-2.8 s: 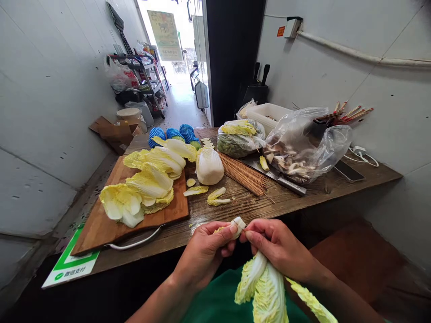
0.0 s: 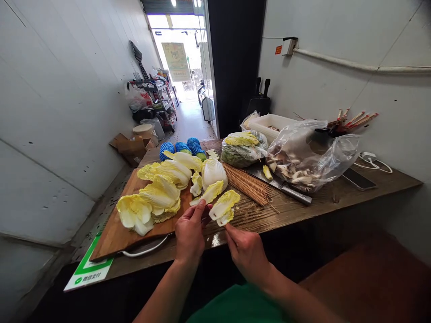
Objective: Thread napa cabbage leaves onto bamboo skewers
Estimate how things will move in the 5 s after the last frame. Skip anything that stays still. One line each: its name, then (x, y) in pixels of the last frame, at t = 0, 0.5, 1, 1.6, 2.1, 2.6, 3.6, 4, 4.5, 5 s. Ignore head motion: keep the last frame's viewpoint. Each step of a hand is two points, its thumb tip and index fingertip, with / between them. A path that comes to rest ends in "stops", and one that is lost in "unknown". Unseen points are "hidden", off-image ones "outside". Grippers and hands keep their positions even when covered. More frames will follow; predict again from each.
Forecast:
bamboo skewer with cabbage leaves: (221, 205) (223, 202) (222, 198) (221, 198) (217, 193) (214, 192) (207, 239) (214, 224) (219, 222) (223, 218)
small napa cabbage leaf: (197, 184) (200, 181) (204, 177) hidden hidden hidden (192, 231) (184, 222) (193, 223) (198, 220)
left hand: (206, 200)/(207, 203) (219, 209)/(222, 211) (212, 200)/(212, 198) (219, 204)/(221, 212) (210, 199)/(213, 207) (197, 196)/(203, 196) (184, 216)/(186, 209) (189, 212)/(201, 198) (196, 203)/(209, 204) (220, 205)/(216, 208)
right hand: (228, 232)/(220, 231) (229, 228)/(222, 229) (230, 226)/(223, 232) (228, 224)/(223, 220) (225, 225)/(220, 224) (226, 228)/(217, 225) (241, 247)/(236, 260) (249, 230)/(243, 242) (250, 217)/(247, 229) (244, 207)/(243, 213)

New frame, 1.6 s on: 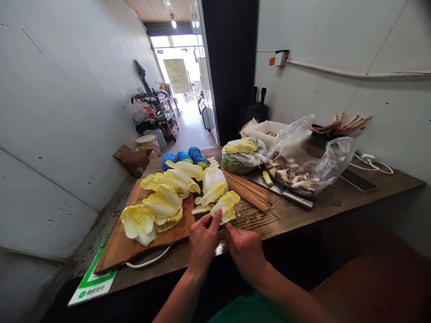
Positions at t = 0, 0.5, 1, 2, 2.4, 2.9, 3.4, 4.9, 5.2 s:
bamboo skewer with cabbage leaves: (222, 205) (218, 200) (215, 199) (209, 246) (215, 231) (220, 229) (224, 225) (232, 191) (232, 198)
small napa cabbage leaf: hidden hidden hidden (194, 239) (187, 230) (195, 230) (200, 228) (228, 173) (229, 178)
left hand: (220, 211)/(223, 219) (211, 206)/(215, 215) (198, 204)/(205, 203) (186, 223)/(188, 216) (191, 220)/(203, 206) (198, 211)/(210, 212) (221, 212)/(218, 215) (228, 242)/(228, 239) (240, 239)/(245, 238)
right hand: (229, 231)/(225, 227) (227, 232)/(222, 231) (228, 235)/(219, 232) (243, 253)/(238, 267) (249, 236)/(245, 249) (250, 223)/(248, 235) (245, 213)/(244, 219) (244, 210)/(241, 218) (240, 221)/(237, 228)

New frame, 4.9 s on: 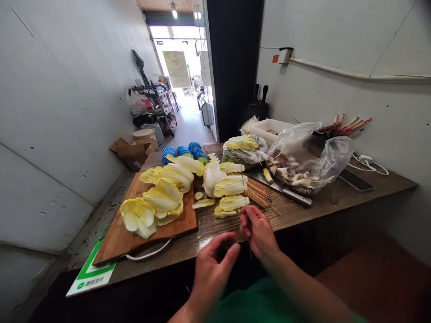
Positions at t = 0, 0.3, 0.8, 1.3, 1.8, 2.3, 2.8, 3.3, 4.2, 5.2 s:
bamboo skewer with cabbage leaves: (234, 186) (234, 193) (235, 197) (235, 207) (231, 209) (226, 204) (226, 204) (224, 198) (223, 202) (237, 195)
small napa cabbage leaf: (231, 168) (232, 173) (237, 175) (236, 184) (232, 187) (229, 183) (228, 183) (227, 180) (224, 184) (233, 173)
left hand: (230, 235)/(229, 233) (242, 233)/(246, 232) (239, 239)/(243, 234) (245, 237)/(249, 250) (243, 235)/(246, 245) (237, 230)/(240, 227) (238, 230)/(242, 225) (233, 226)/(237, 220) (239, 230)/(241, 227) (234, 218)/(204, 184)
right hand: (246, 205)/(242, 213) (242, 216)/(238, 222) (248, 217)/(243, 213) (247, 206)/(244, 216) (243, 204)/(242, 217) (233, 210)/(231, 209) (234, 209)/(232, 215) (226, 219)/(226, 215) (236, 197)/(232, 206) (254, 201)/(252, 210)

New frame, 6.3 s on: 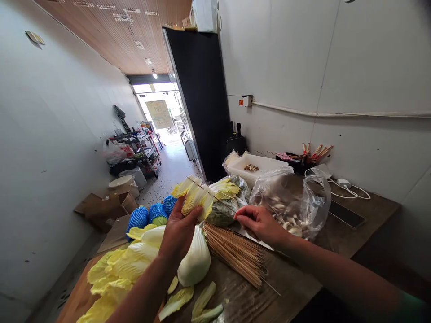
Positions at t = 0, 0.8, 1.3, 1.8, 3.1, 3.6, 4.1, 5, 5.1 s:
bamboo skewer with cabbage leaves: (201, 195) (217, 187) (215, 188) (217, 158) outside outside outside outside outside
small napa cabbage leaf: (185, 188) hidden hidden (208, 148) (186, 297) outside outside outside outside
left hand: (200, 207)/(191, 191) (164, 264)/(162, 249) unknown
right hand: (236, 217)/(236, 221) (233, 187)/(232, 188) (230, 198)/(233, 200) (244, 178)/(245, 179) outside outside outside outside outside

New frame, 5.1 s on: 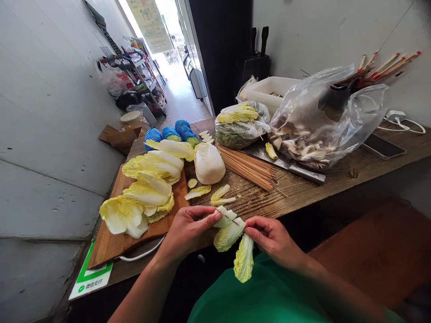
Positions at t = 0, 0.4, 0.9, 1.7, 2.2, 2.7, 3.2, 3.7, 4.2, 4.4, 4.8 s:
bamboo skewer with cabbage leaves: (232, 231) (235, 234) (235, 224) (230, 239) (231, 237) (231, 241) (230, 237) stops
small napa cabbage leaf: (223, 218) (224, 224) (223, 212) (214, 229) (217, 225) (218, 228) (218, 224) stops
narrow napa cabbage leaf: (198, 192) (198, 192) (200, 190) (208, 206) (204, 208) (208, 205) (208, 210) (209, 210) stops
left hand: (222, 217)/(223, 213) (229, 221)/(230, 225) (196, 200)/(197, 195) (207, 206)/(203, 203) (212, 211)/(215, 207) (217, 215)/(214, 207) (209, 206)/(216, 206) (214, 204)/(218, 203) stops
right hand: (245, 231)/(240, 233) (246, 232)/(238, 237) (246, 220)/(240, 225) (240, 234)/(235, 240) (241, 230)/(237, 238) (242, 235)/(237, 240) (241, 229)/(236, 236) stops

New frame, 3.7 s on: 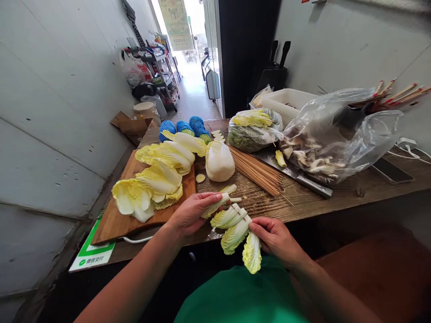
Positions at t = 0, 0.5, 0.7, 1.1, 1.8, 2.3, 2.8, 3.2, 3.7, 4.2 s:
bamboo skewer with cabbage leaves: (237, 231) (236, 231) (236, 231) (236, 231) (237, 233) (236, 234) (236, 234) (237, 232) (237, 227) (239, 264)
small napa cabbage leaf: (226, 217) (225, 217) (225, 217) (226, 217) (226, 219) (226, 220) (225, 219) (227, 217) (226, 230) (225, 247)
narrow napa cabbage leaf: (215, 205) (215, 205) (216, 205) (217, 206) (218, 207) (219, 208) (219, 209) (223, 206) (232, 206) (215, 229)
left hand: (224, 198)/(228, 199) (224, 196)/(227, 200) (224, 196)/(227, 200) (227, 198)/(230, 201) (229, 200)/(230, 203) (229, 201)/(230, 204) (229, 203)/(230, 204) (229, 198)/(233, 200) (231, 205)/(233, 202) (225, 223)/(229, 215)
right hand: (248, 225)/(243, 233) (248, 224)/(243, 232) (248, 224)/(243, 232) (249, 223)/(244, 232) (251, 224)/(245, 233) (250, 226)/(244, 234) (249, 226)/(244, 234) (250, 225)/(244, 233) (245, 217)/(240, 202) (230, 227)/(224, 232)

